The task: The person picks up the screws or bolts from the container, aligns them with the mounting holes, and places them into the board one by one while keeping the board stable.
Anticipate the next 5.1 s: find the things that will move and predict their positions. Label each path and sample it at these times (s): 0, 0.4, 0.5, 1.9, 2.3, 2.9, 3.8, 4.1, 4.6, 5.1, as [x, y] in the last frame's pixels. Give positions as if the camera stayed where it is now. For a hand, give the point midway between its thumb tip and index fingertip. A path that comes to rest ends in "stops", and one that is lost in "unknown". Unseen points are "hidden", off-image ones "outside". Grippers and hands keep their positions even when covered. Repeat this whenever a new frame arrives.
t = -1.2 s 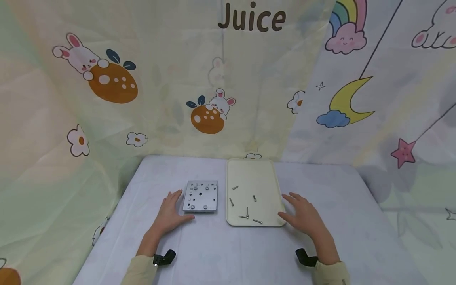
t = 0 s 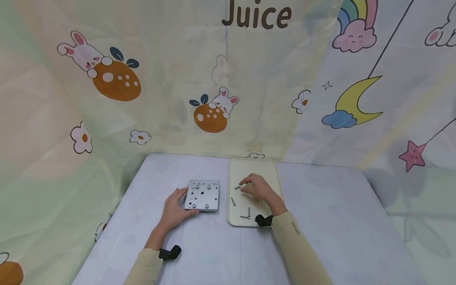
short silver screw: [237, 188] [237, 187] [237, 187] [227, 182] [219, 180] [215, 181] stops
right hand: [242, 188] [238, 188] [238, 188] [228, 184] [221, 182] [216, 182] [218, 183] [229, 183] [250, 188] [262, 198]

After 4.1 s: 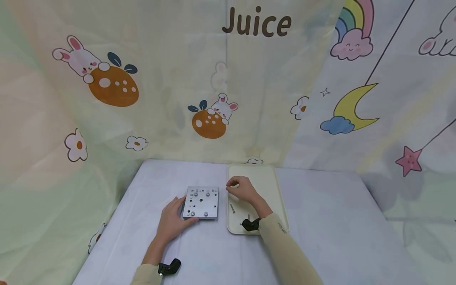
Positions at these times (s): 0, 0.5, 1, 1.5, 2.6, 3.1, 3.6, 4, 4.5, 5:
short dark screw: hidden [257, 204] [257, 204] [257, 203] [250, 198] [234, 189] [215, 186] [206, 184] [203, 187] [202, 188]
right hand: [228, 188] [250, 194] [262, 204] [261, 206] [251, 201] [236, 191] [215, 187] [207, 185] [203, 187] [203, 188]

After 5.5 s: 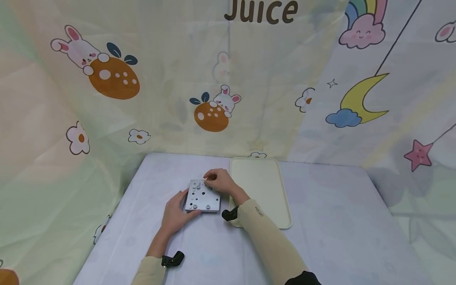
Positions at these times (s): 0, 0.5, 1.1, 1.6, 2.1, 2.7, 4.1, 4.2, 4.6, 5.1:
long silver screw: [235, 202] [235, 202] [235, 202] [235, 202] [235, 202] [234, 202] [231, 192] [229, 191] [219, 186] [218, 186]
right hand: [205, 181] [213, 180] [233, 186] [240, 200] [239, 207] [238, 209] [232, 191] [230, 191] [221, 186] [219, 185]

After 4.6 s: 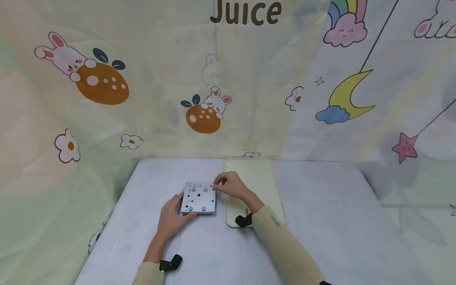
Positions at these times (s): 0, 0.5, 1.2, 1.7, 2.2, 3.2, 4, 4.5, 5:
right hand: [215, 187] [213, 187] [212, 187] [212, 186] [213, 188] [242, 201] [248, 215] [252, 215] [250, 210]

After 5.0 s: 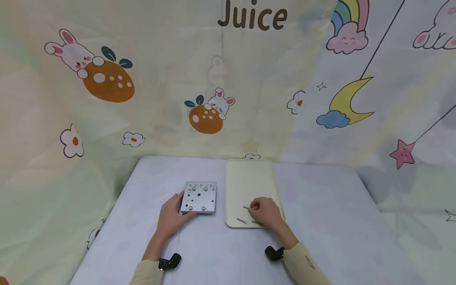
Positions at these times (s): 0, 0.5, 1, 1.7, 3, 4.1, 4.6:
long silver screw: [247, 208] [249, 207] [248, 203] [223, 196] [212, 199] stops
right hand: [250, 210] [254, 210] [249, 205] [224, 195] [213, 198] [246, 211] [247, 215]

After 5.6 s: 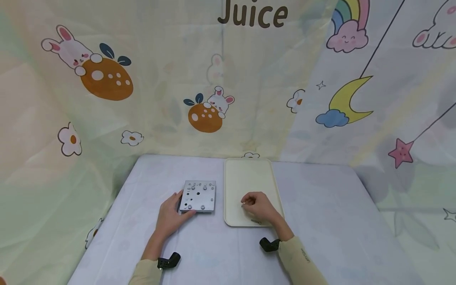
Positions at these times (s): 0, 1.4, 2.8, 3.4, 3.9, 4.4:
long silver screw: [243, 205] [193, 194] [191, 197] stops
right hand: [244, 206] [194, 194] [192, 197] [216, 199] [242, 205] [255, 215]

